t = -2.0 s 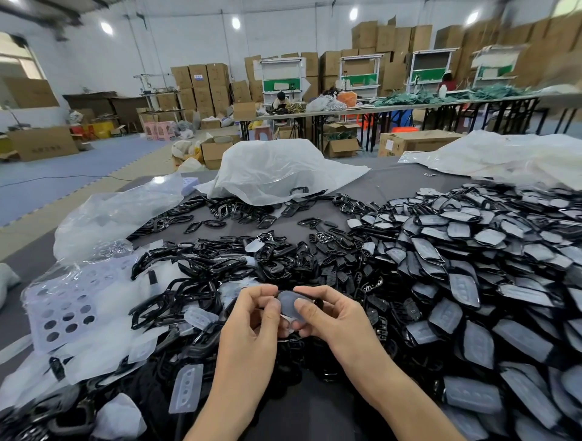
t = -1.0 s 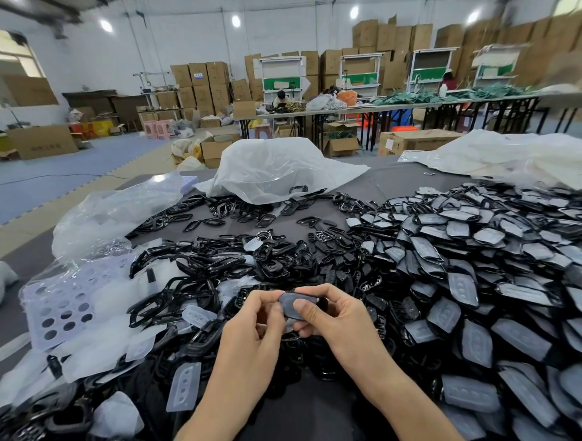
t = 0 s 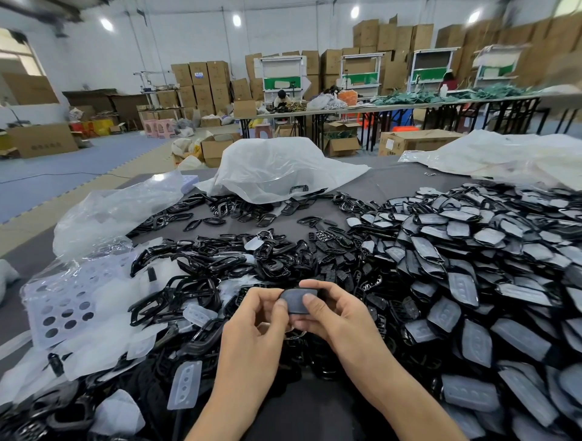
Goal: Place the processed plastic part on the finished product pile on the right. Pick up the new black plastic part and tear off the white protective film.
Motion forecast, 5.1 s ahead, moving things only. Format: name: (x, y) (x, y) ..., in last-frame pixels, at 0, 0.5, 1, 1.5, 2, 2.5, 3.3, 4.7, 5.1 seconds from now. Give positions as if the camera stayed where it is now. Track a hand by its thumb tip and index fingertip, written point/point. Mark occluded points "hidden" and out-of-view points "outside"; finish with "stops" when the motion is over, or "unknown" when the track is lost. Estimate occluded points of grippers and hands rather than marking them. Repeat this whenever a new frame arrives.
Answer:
black key fob shell with translucent pad: (299, 301) (307, 309) (314, 319) (327, 309) (307, 318) (335, 253) hidden hidden hidden
left hand: (282, 303)/(291, 302) (291, 309)/(299, 307) (297, 310)/(314, 294) (325, 351)/(348, 334) (292, 305)/(298, 303) (264, 291)/(272, 282) (261, 300)/(251, 290) (272, 293)/(276, 297) (275, 297)/(277, 281)
right hand: (303, 298)/(297, 287) (298, 301)/(296, 299) (303, 304)/(309, 308) (317, 293)/(331, 301) (294, 299)/(299, 307) (334, 257)/(333, 241) (275, 268)/(273, 251) (325, 288)/(317, 268) (323, 291)/(315, 269)

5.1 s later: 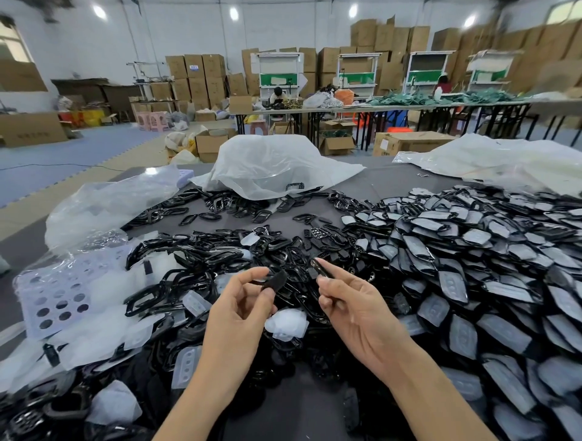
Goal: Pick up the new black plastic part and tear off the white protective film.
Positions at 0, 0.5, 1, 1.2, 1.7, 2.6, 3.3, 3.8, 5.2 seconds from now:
black plastic key fob frame: (319, 272) (316, 290) (299, 300) (291, 302) (296, 295) (315, 284) (298, 296) (290, 297) (304, 317)
small black button insert: (276, 282) (282, 286) (293, 299) (293, 302) hidden hidden hidden hidden hidden
translucent white pad: hidden hidden hidden hidden hidden (286, 297) (290, 300) (288, 297) (304, 320)
left hand: (271, 290)/(273, 275) (274, 288)/(281, 278) (285, 299)/(295, 290) (285, 299)/(290, 284) (254, 281)/(260, 277) (268, 300)/(283, 283) (277, 295)/(280, 296) (282, 297)/(282, 291) (289, 307)/(304, 287)
right hand: (318, 285)/(310, 264) (310, 286)/(312, 278) (310, 283)/(295, 269) (308, 282)/(292, 267) (298, 292)/(294, 282) (316, 282)/(316, 273) (292, 294)/(291, 285) (292, 294)/(289, 285) (287, 303)/(301, 305)

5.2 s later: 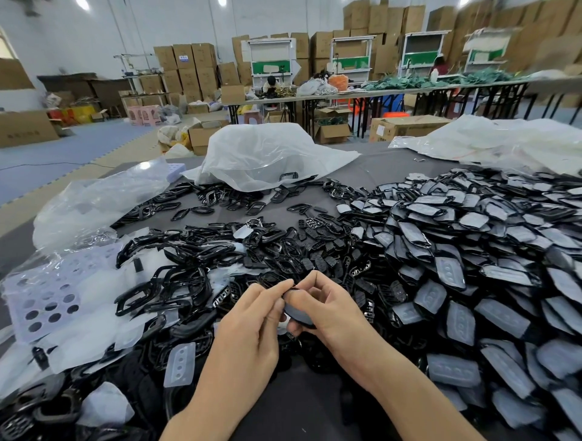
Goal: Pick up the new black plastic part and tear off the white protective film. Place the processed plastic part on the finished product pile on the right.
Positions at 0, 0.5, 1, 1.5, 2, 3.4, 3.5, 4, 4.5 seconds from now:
black plastic key fob frame: (298, 310) (313, 297) (301, 308) (286, 287) (288, 287) hidden hidden hidden hidden
translucent white pad: (298, 313) (313, 298) (301, 309) (283, 288) (284, 288) hidden hidden hidden hidden
clump of translucent white pads: (282, 321) (282, 321) (282, 321) (282, 321) (282, 321) hidden hidden hidden (242, 284)
left hand: (282, 301)/(297, 280) (313, 335)/(335, 319) (286, 295)/(294, 290) (265, 290)/(271, 294) (268, 292)/(270, 296) (305, 340)/(281, 313) (268, 330)/(251, 304) (260, 303)/(252, 301) (232, 284)/(235, 289)
right hand: (281, 296)/(294, 298) (299, 282)/(322, 292) (282, 287)/(293, 295) (302, 263)/(272, 280) (288, 279)/(274, 275) (287, 272)/(283, 243) (264, 294)/(264, 265) (265, 294)/(264, 294) (297, 281)/(283, 262)

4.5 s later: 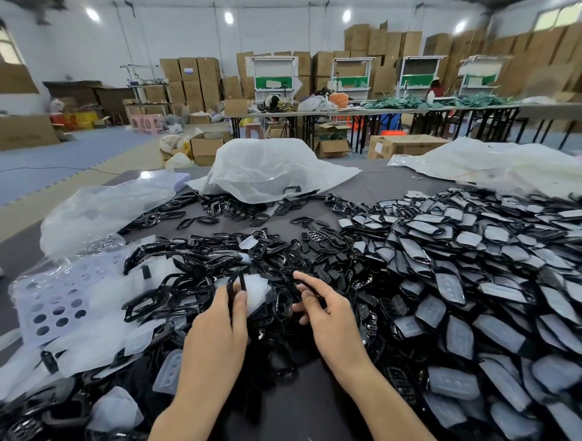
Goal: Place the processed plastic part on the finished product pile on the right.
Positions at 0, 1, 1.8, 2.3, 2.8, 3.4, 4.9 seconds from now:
black plastic key fob frame: (307, 296) (300, 292) (278, 302) (309, 281) (309, 282) (284, 292) (299, 285)
small black button insert: (238, 289) (257, 288) (279, 302) hidden hidden hidden hidden
clump of translucent white pads: (254, 293) hidden hidden hidden hidden (254, 317) hidden
left hand: (241, 293)/(243, 298) (249, 290)/(266, 280) (271, 300)/(268, 288) (259, 322)/(251, 309) (254, 316)/(245, 303) (249, 281)/(250, 288) (246, 287)/(251, 266)
right hand: (302, 292)/(290, 273) (311, 283)/(301, 281) (293, 289)/(275, 287) (316, 278)/(314, 273) (317, 279)/(314, 275) (291, 289)/(285, 282) (300, 286)/(298, 282)

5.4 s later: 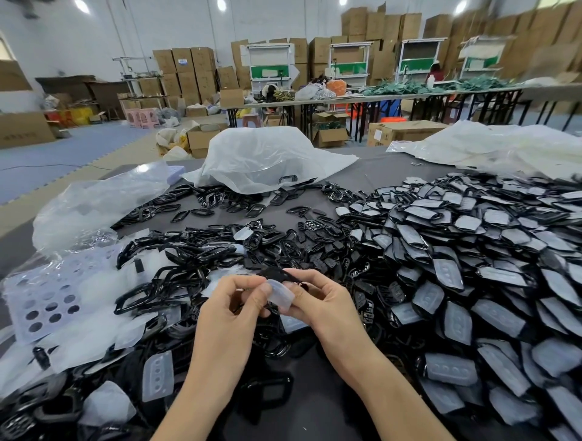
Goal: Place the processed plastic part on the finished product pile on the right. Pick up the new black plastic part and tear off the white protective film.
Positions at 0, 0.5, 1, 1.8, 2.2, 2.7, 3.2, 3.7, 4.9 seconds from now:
black plastic key fob frame: (280, 281) (273, 290) (280, 290) (305, 300) (307, 293) (271, 292) hidden hidden hidden
translucent white pad: (279, 294) (273, 290) (279, 290) (305, 302) (307, 294) (269, 292) hidden hidden hidden
left hand: (267, 287)/(268, 285) (258, 283)/(254, 277) (265, 291)/(273, 285) (281, 306)/(295, 288) (291, 313)/(311, 305) (251, 287)/(256, 293) (261, 290)/(271, 283) (256, 326)/(231, 312) (251, 281)/(261, 284)
right hand: (281, 286)/(279, 275) (275, 285)/(268, 276) (285, 283)/(272, 279) (291, 283)/(299, 289) (297, 280)/(310, 286) (269, 300)/(264, 278) (447, 181)/(493, 181) (261, 306)/(264, 273) (284, 286)/(280, 278)

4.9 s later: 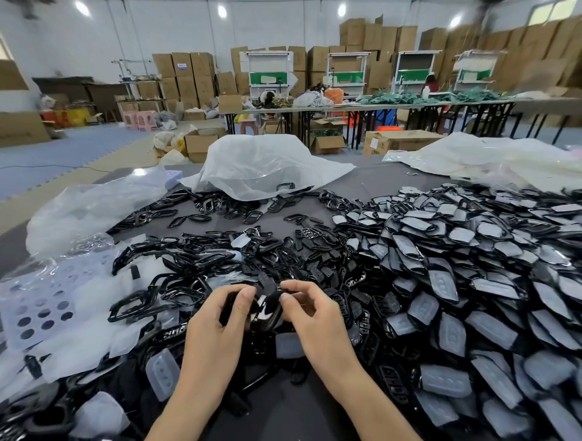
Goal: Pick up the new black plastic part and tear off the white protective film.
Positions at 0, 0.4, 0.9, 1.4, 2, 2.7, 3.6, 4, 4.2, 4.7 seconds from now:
black plastic key fob frame: (271, 307) (291, 300) (320, 308) (318, 307) (298, 297) (294, 297) (269, 307) (270, 305) (277, 306) (302, 287)
small black button insert: hidden hidden hidden hidden (279, 299) (252, 286) (271, 306) (272, 304) hidden hidden
clump of translucent white pads: (220, 298) (220, 298) (220, 298) (220, 298) (220, 298) (220, 298) (220, 298) (220, 298) (220, 298) (275, 309)
left hand: (249, 290)/(258, 293) (253, 307)/(253, 290) (301, 333)/(299, 315) (300, 340)/(303, 324) (269, 301)/(279, 295) (246, 286)/(268, 277) (268, 304)/(266, 292) (264, 305)/(268, 295) (260, 304)/(272, 296) (269, 319)/(267, 323)
right hand: (281, 296)/(277, 287) (299, 287)/(291, 272) (324, 279)/(306, 275) (332, 278)/(305, 272) (277, 313)/(272, 295) (281, 299)/(281, 293) (285, 294)/(270, 290) (285, 291)/(273, 285) (272, 304)/(268, 293) (302, 281)/(302, 275)

